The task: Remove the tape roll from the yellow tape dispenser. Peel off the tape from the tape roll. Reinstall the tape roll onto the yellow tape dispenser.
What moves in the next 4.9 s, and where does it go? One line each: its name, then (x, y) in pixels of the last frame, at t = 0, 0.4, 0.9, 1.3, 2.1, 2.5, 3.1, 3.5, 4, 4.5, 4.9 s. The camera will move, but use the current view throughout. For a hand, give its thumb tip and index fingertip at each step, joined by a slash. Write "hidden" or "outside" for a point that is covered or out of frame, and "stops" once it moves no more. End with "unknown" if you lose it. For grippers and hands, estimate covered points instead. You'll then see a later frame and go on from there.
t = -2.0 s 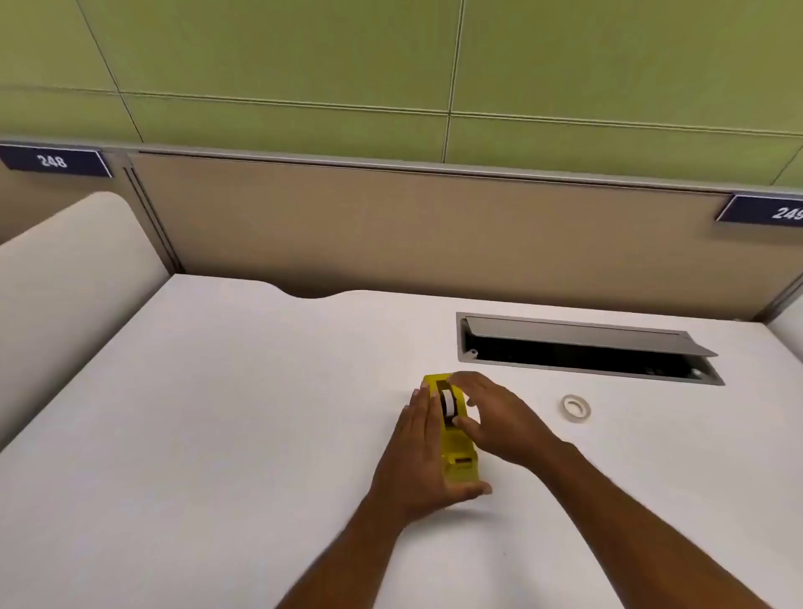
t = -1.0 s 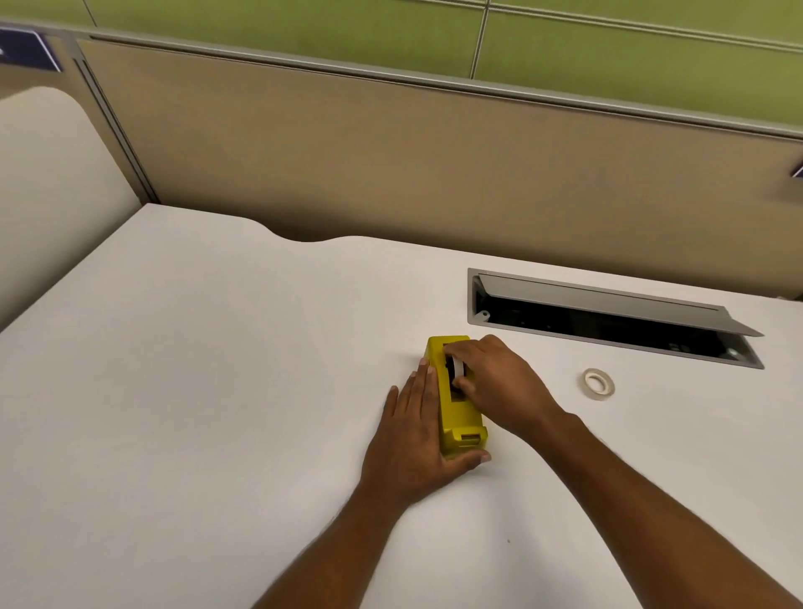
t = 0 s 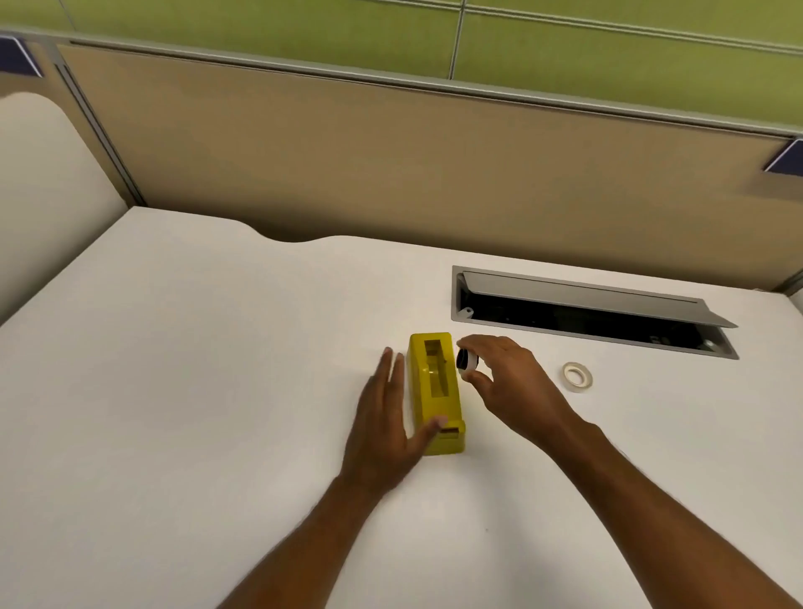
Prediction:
white tape roll: (472, 362) (537, 357) (574, 341) (599, 340) (604, 337) (623, 335) (640, 382) stops
cream translucent tape roll: (577, 375) (577, 375) (577, 375) (577, 375) (577, 375) (577, 375) (577, 375) (573, 373) (569, 370) (564, 323) (550, 328)
black dispenser spindle: (463, 360) (529, 355) (589, 342) (615, 341) (606, 334) (613, 330) (573, 329) (569, 324) (559, 325) (561, 316) (551, 325)
left hand: (444, 412)/(402, 350) (548, 361)/(534, 341) (573, 336)/(576, 338) (589, 337)/(575, 322) (594, 332)/(594, 323) (602, 329)/(592, 323) (556, 328)/(553, 315) (553, 322)/(547, 310) (541, 322)/(535, 307) (545, 313)/(539, 298) (542, 320)/(535, 305)
right hand: (464, 370)/(459, 340) (529, 365)/(518, 335) (579, 349)/(586, 329) (607, 346)/(616, 329) (613, 341)/(608, 324) (627, 338)/(621, 319) (645, 387)/(640, 364) (574, 375)/(588, 350) (570, 376)/(564, 358) (572, 319)/(558, 311) (558, 322)/(540, 316)

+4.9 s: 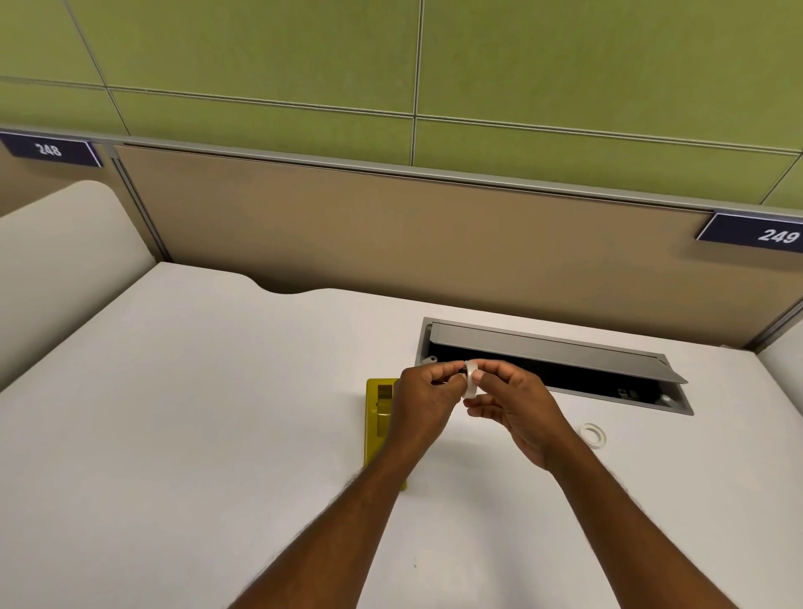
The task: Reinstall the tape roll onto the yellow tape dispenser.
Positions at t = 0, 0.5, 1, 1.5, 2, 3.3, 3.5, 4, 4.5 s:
cream translucent tape roll: (470, 378) (440, 379) (409, 387) (376, 400) (379, 400) (379, 403) (379, 408) stops
black dispenser spindle: (464, 375) (434, 375) (405, 390) (372, 402) (377, 402) (373, 408) (374, 409) stops
left hand: (462, 370)/(461, 357) (430, 373)/(430, 364) (393, 392)/(382, 366) (410, 466)/(367, 391) (408, 475)/(368, 399) (405, 467)/(360, 393) (374, 425)/(348, 384) (380, 411)/(372, 380) (382, 415)/(378, 387)
right hand: (474, 373)/(462, 367) (442, 377)/(431, 374) (412, 379)/(408, 392) (383, 385)/(386, 397) (385, 384)/(390, 396) (391, 386)/(389, 391) (402, 394)/(397, 384) (396, 396)/(391, 382) (388, 406)/(385, 394)

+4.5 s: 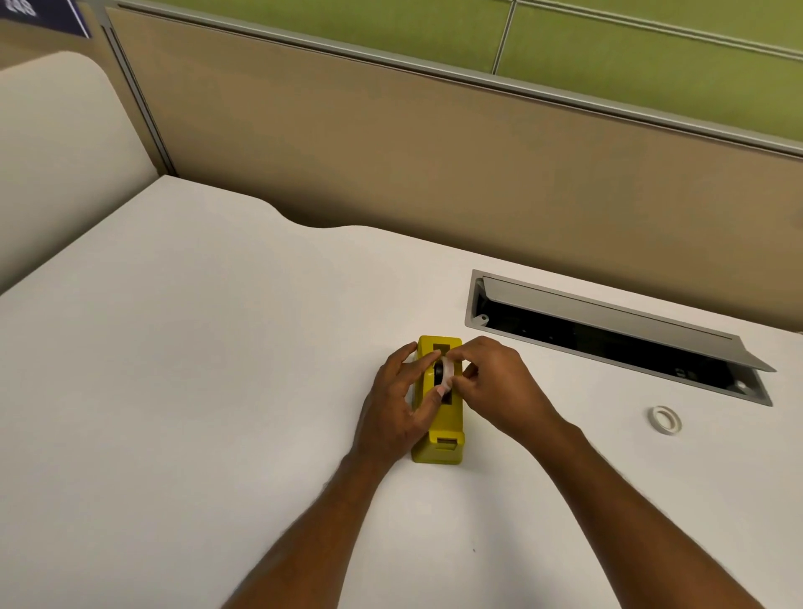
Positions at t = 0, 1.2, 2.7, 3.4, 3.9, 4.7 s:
right hand: (447, 371)/(443, 356) (443, 361)/(439, 363) (439, 355)/(438, 358) (439, 352)/(438, 357) (439, 356)/(435, 359) (440, 359)/(435, 363)

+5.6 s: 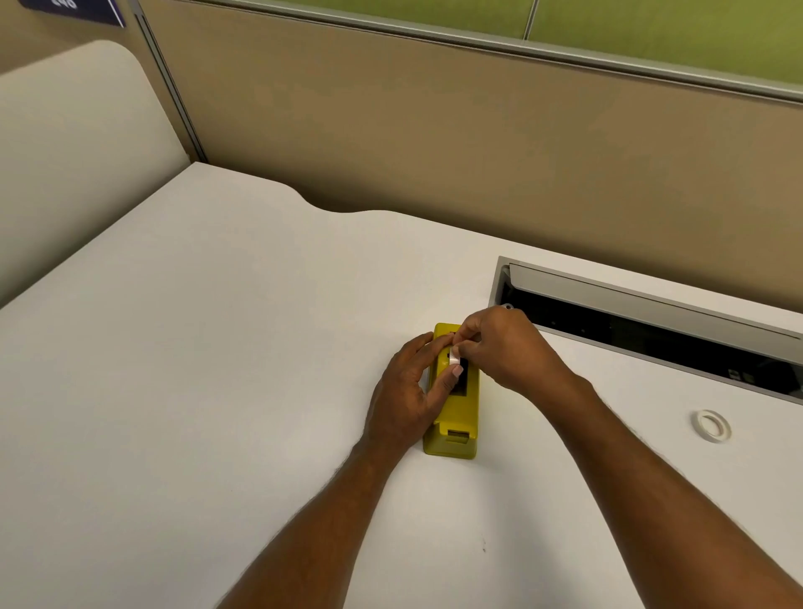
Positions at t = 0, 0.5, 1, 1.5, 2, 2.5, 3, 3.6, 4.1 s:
right hand: (451, 342)/(453, 343) (452, 337)/(455, 344) (459, 336)/(457, 343) (458, 322)/(456, 329) (468, 305)/(464, 313) (464, 310)/(458, 315) (468, 309)/(465, 316) stops

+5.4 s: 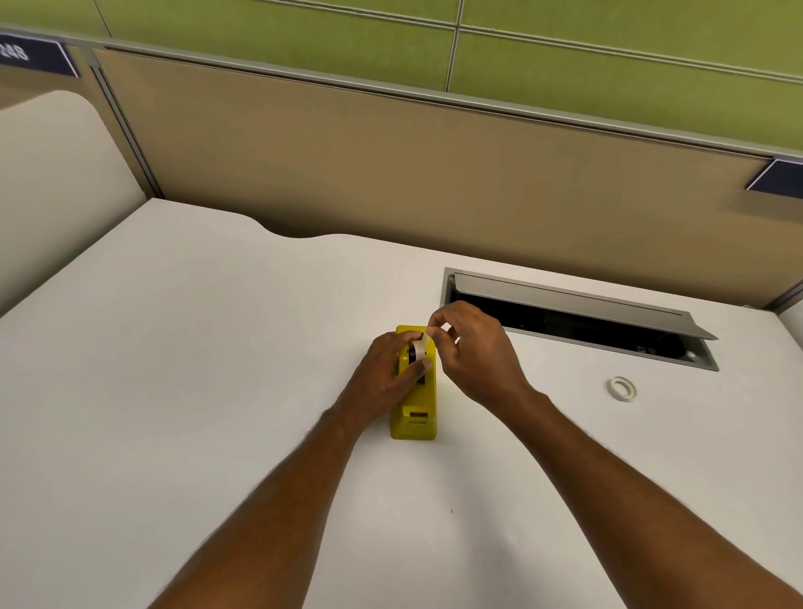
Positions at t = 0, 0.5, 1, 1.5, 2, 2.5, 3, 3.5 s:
left hand: (427, 358)/(419, 335) (425, 362)/(418, 337) (408, 347)/(411, 331) (418, 348)/(410, 327) (416, 347)/(409, 327) (418, 348)/(410, 328) (416, 345)/(402, 317) (400, 351)/(380, 322)
right hand: (431, 327)/(430, 326) (432, 350)/(430, 349) (419, 407)/(420, 404) (418, 429)/(419, 424) (414, 434)/(418, 427) (417, 432)/(421, 427) (415, 438)/(420, 430) (423, 458)/(423, 431)

